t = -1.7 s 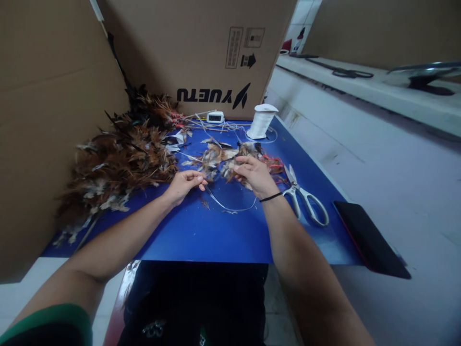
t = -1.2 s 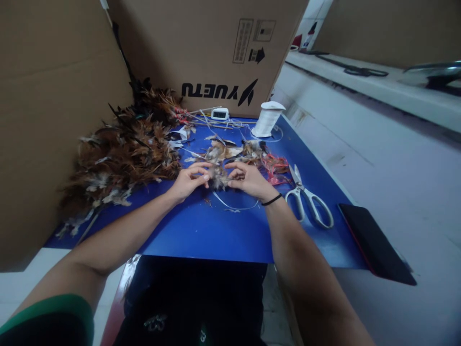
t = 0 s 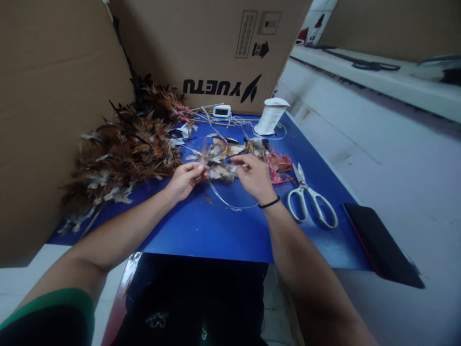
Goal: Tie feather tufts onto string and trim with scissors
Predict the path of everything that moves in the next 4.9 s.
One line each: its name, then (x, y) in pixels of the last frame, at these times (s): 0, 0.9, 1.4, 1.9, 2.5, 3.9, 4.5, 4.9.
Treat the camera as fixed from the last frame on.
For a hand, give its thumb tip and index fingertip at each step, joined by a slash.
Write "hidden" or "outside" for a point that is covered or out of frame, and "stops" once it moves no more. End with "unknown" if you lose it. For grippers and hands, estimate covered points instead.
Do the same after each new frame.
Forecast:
small brown feather tuft: (205, 160) (215, 171) (216, 173) (217, 171) (190, 148) (212, 170) stops
left hand: (206, 167)/(205, 169) (213, 174)/(211, 174) (216, 176)/(214, 175) (215, 176)/(215, 176) (193, 156)/(193, 159) (213, 176)/(211, 179) stops
right hand: (237, 168)/(229, 162) (220, 171)/(222, 169) (216, 172)/(222, 172) (215, 172)/(224, 173) (219, 187)/(215, 188) (212, 175)/(218, 177) (211, 175)/(216, 177) (215, 172)/(222, 167)

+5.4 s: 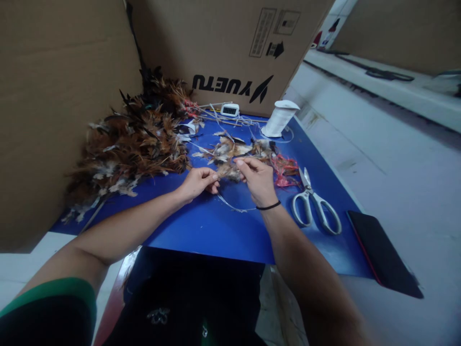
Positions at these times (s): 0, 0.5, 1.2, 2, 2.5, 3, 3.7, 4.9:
small brown feather tuft: (224, 171) (206, 152) (200, 149) (220, 171) (212, 158) (216, 160) (220, 164) (227, 173)
fluffy grey-brown feather clump: (235, 174) (235, 174) (221, 171) (232, 191) (234, 181) (243, 183) (214, 179) (214, 179)
left hand: (222, 175)/(217, 181) (208, 158)/(205, 165) (201, 156)/(201, 161) (220, 172)/(215, 176) (214, 164)/(211, 170) (217, 167)/(214, 171) (220, 170)/(215, 176) (225, 178)/(220, 181)
right hand: (238, 161)/(235, 162) (239, 171)/(235, 168) (236, 171)/(232, 173) (224, 178)/(224, 178) (236, 169)/(234, 168) (240, 167)/(238, 165) (231, 169)/(233, 167) (226, 175)/(229, 175)

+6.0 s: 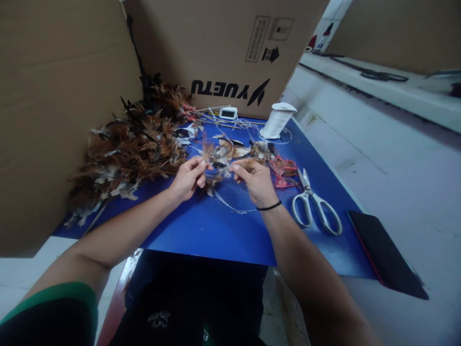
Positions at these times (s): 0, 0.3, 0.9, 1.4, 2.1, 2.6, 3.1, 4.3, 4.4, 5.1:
small brown feather tuft: (207, 155) (214, 161) (218, 168) (220, 168) (221, 170) (223, 170) (217, 161) (202, 151) (200, 151) (217, 160)
left hand: (210, 162)/(205, 167) (212, 167)/(209, 170) (218, 170)/(212, 176) (220, 173)/(214, 179) (222, 175)/(215, 182) (220, 174)/(215, 181) (215, 168)/(213, 175) (203, 159)/(201, 164) (202, 158)/(201, 164) (214, 169)/(211, 173)
right hand: (234, 166)/(232, 165) (231, 169)/(229, 169) (224, 174)/(224, 171) (222, 174)/(224, 170) (221, 176)/(223, 171) (218, 176)/(221, 170) (212, 184)/(218, 170) (238, 170)/(233, 164) (227, 179)/(221, 173) (226, 172)/(226, 173)

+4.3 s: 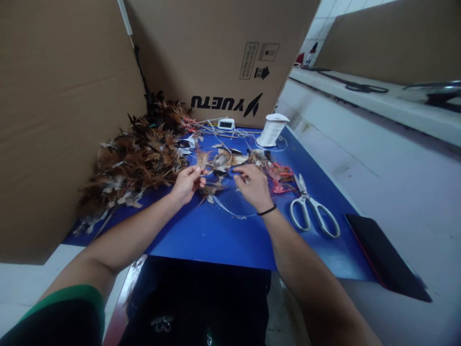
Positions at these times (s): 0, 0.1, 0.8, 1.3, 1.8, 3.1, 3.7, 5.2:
small brown feather tuft: (202, 161) (201, 160) (216, 169) (221, 176) (215, 169) (208, 165) (218, 170) (221, 179)
left hand: (204, 167)/(202, 173) (202, 167)/(201, 172) (214, 176)/(212, 181) (218, 180)/(214, 185) (215, 176)/(214, 179) (208, 170)/(205, 175) (217, 178)/(213, 181) (219, 181)/(216, 185)
right hand: (237, 177)/(231, 172) (227, 186)/(221, 181) (225, 179)/(225, 180) (231, 176)/(231, 177) (230, 178)/(230, 180) (238, 174)/(239, 169) (229, 179)/(230, 173) (227, 183)/(226, 187)

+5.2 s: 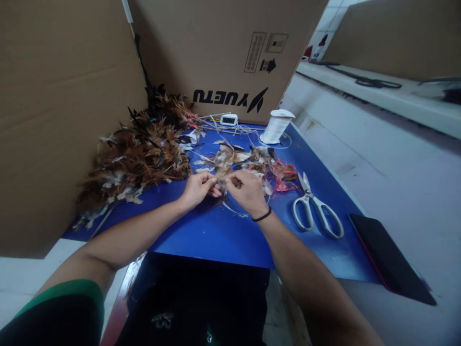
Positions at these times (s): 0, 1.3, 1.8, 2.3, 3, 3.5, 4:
small brown feather tuft: (223, 176) (224, 177) (212, 165) (203, 157) (199, 154) (179, 144) (177, 145)
left hand: (221, 178)/(217, 183) (222, 180)/(218, 185) (213, 169)/(209, 176) (203, 163)/(202, 168) (200, 161)/(199, 167) (183, 151)/(183, 156) (180, 152)/(180, 156)
right hand: (229, 180)/(228, 185) (232, 174)/(232, 170) (235, 174)/(233, 174) (233, 182)/(231, 178) (228, 182)/(223, 174) (245, 176)/(234, 170) (205, 171)/(205, 171)

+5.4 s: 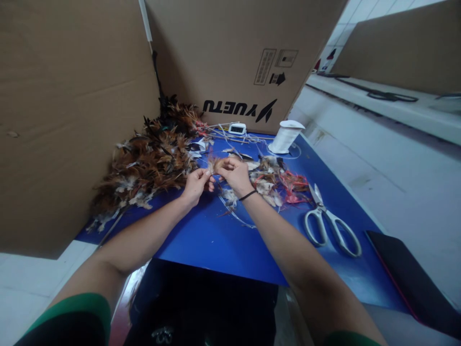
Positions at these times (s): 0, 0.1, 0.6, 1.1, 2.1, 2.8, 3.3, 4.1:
small brown feather tuft: (213, 165) (213, 165) (213, 165) (201, 155) (197, 155) (207, 161) (209, 162) (210, 164)
left hand: (214, 169)/(211, 176) (214, 169)/(211, 177) (213, 172)/(211, 176) (202, 161)/(201, 167) (197, 161)/(198, 167) (207, 166)/(206, 172) (209, 166)/(206, 173) (210, 169)/(209, 173)

